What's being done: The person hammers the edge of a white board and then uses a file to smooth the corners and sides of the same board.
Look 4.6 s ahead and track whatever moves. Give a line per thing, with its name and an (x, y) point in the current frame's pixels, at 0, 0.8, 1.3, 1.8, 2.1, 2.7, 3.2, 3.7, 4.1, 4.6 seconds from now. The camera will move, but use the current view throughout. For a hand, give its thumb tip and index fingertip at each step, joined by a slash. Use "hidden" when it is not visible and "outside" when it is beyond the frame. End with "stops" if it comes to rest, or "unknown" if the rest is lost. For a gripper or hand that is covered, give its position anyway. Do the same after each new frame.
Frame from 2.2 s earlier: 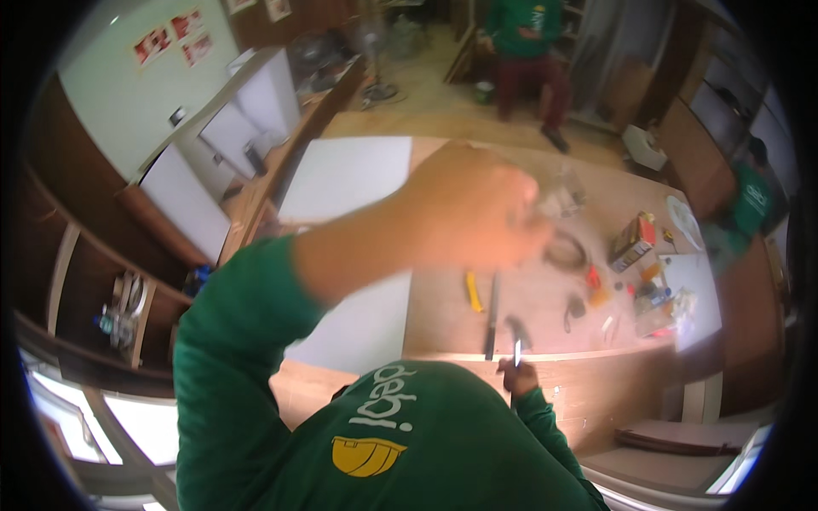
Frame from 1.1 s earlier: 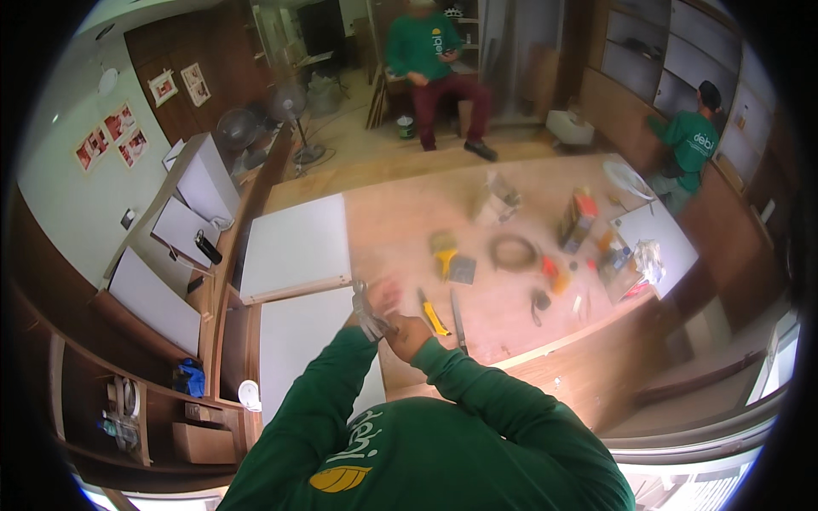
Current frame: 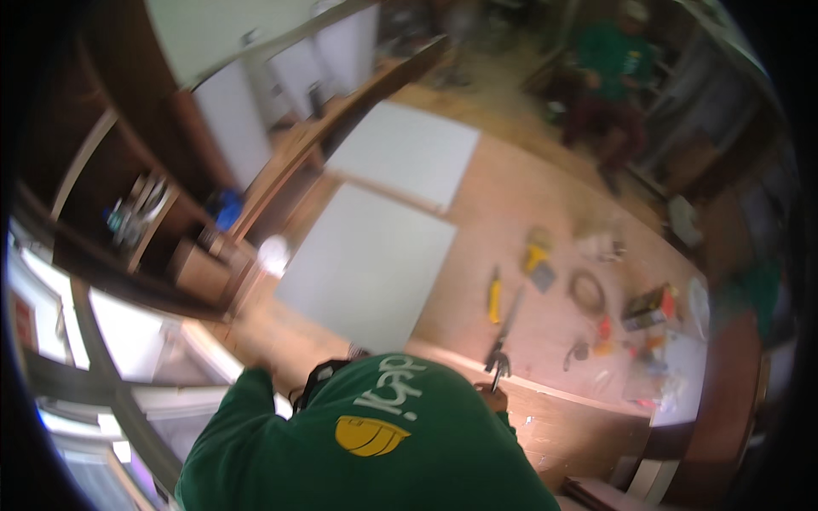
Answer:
claw hammer with dark grip: (496, 377) (418, 395) (366, 395) (356, 400) (374, 382) (393, 377) (391, 385) (392, 384) (390, 373) (392, 376)
left hand: (267, 353)/(260, 354) (308, 148)/(300, 147) (341, 262)/(351, 246) (370, 296)/(385, 279) stops
right hand: (478, 389)/(474, 387) (407, 364)/(397, 377) (361, 385)/(349, 392) (353, 400)/(339, 394) (376, 388)/(359, 380) (393, 379)/(377, 372) (381, 378)/(394, 374) (392, 383)/(383, 377) stops

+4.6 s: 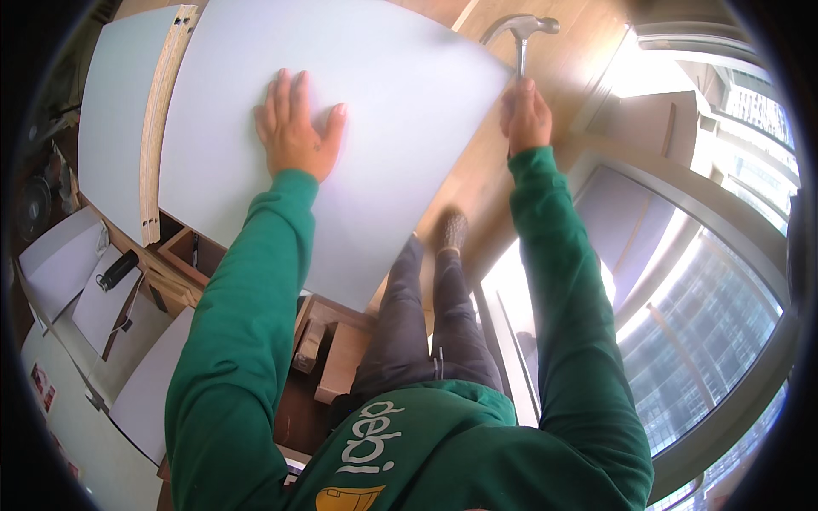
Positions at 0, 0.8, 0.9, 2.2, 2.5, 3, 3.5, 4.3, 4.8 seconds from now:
claw hammer with dark grip: (520, 77) (521, 77) (521, 78) (455, 159) (481, 124) (426, 216) (421, 225) (378, 299) (393, 281)
right hand: (530, 76)/(506, 101) (531, 74)/(502, 94) (532, 76)/(503, 96) (463, 158)/(450, 180) (484, 126)/(469, 151) (425, 218)/(419, 229) (421, 227)/(419, 243) (371, 301)/(382, 308) (387, 282)/(396, 290)

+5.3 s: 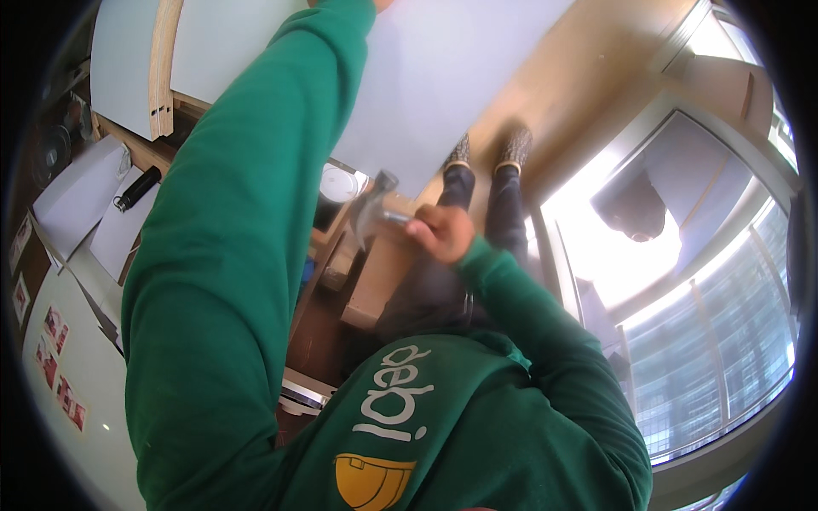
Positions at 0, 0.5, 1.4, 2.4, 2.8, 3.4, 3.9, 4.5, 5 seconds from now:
claw hammer with dark grip: (412, 222) (459, 200) (491, 200) (495, 208) (468, 215) (454, 216) (472, 206) (526, 192) (548, 194)
left hand: outside outside outside (394, 191)/(409, 192) (397, 188)/(396, 170) (394, 188)/(389, 166) (392, 188)/(403, 179) (391, 191)/(410, 190) (450, 232)/(454, 235)
right hand: (409, 224)/(424, 229) (419, 198)/(422, 190) (470, 195)/(472, 191) (493, 206)/(477, 211) (467, 215)/(452, 218) (454, 219)/(440, 221) (468, 208)/(461, 217) (525, 186)/(512, 189) (542, 182)/(532, 182)

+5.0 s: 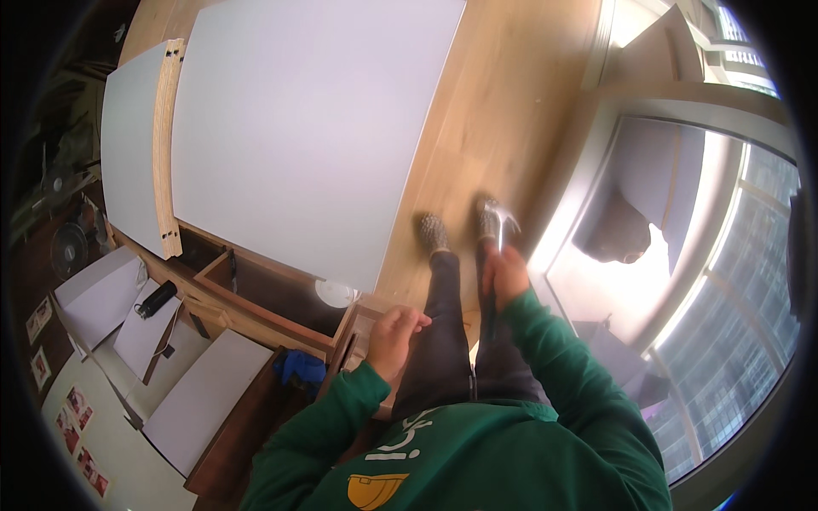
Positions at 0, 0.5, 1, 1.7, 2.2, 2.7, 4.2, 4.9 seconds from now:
claw hammer with dark grip: (498, 255) (519, 253) (548, 169) outside outside stops
long flat metal file: hidden hidden outside outside outside outside (520, 74) (513, 73)
left hand: (413, 314)/(420, 315) (323, 10)/(297, 1) (339, 18)/(311, 5) (345, 20)/(317, 7) (345, 22)/(314, 7) (346, 22)/(317, 8) (335, 22)/(307, 4) unknown
right hand: (492, 246)/(486, 249) (511, 247)/(508, 250) (534, 181)/(538, 207) outside outside outside (534, 45)/(507, 27) (522, 41)/(498, 25)

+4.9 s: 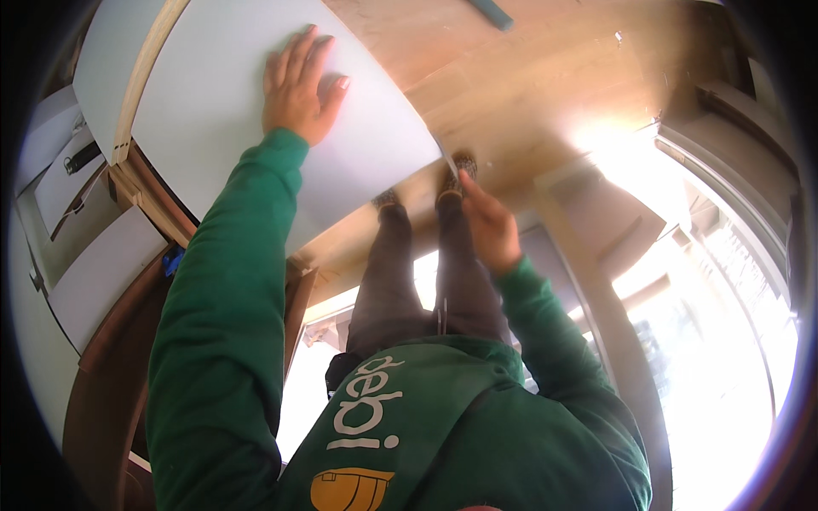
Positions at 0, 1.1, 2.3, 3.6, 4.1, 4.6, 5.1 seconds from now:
long flat metal file: (460, 179) (437, 173) (465, 184) (447, 166) (449, 165) (453, 171) (436, 182)
right hand: (465, 201)/(463, 172) (462, 201)/(456, 172) (461, 167)/(456, 171) (442, 145)/(445, 151) (442, 149)/(443, 156) (455, 161)/(448, 165) (461, 201)/(458, 171)

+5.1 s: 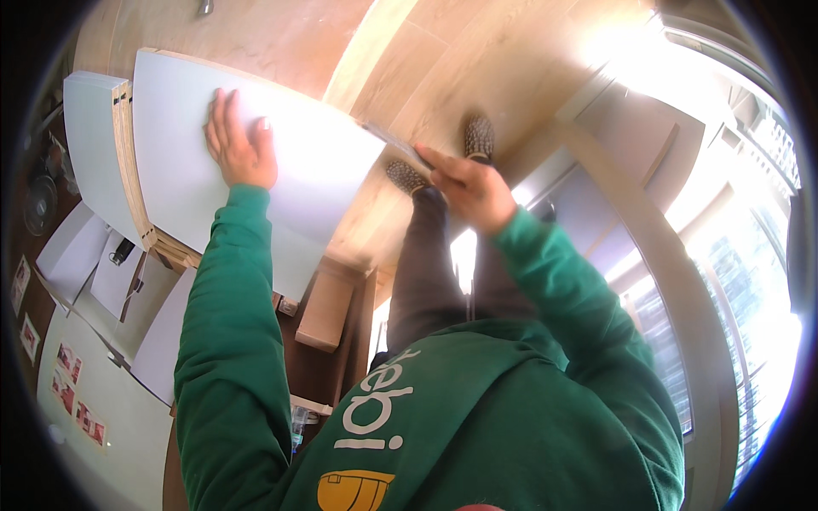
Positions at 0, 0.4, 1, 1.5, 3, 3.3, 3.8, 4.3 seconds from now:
long flat metal file: (424, 162) (412, 157) (401, 142) (424, 140) (425, 139) (427, 134) (479, 179) (461, 218)
right hand: (436, 181)/(422, 150) (422, 167)/(406, 143) (405, 157)/(394, 134) (416, 141)/(408, 137) (392, 149)/(400, 145) (391, 143)/(403, 143) (461, 172)/(460, 168) (444, 234)/(450, 237)

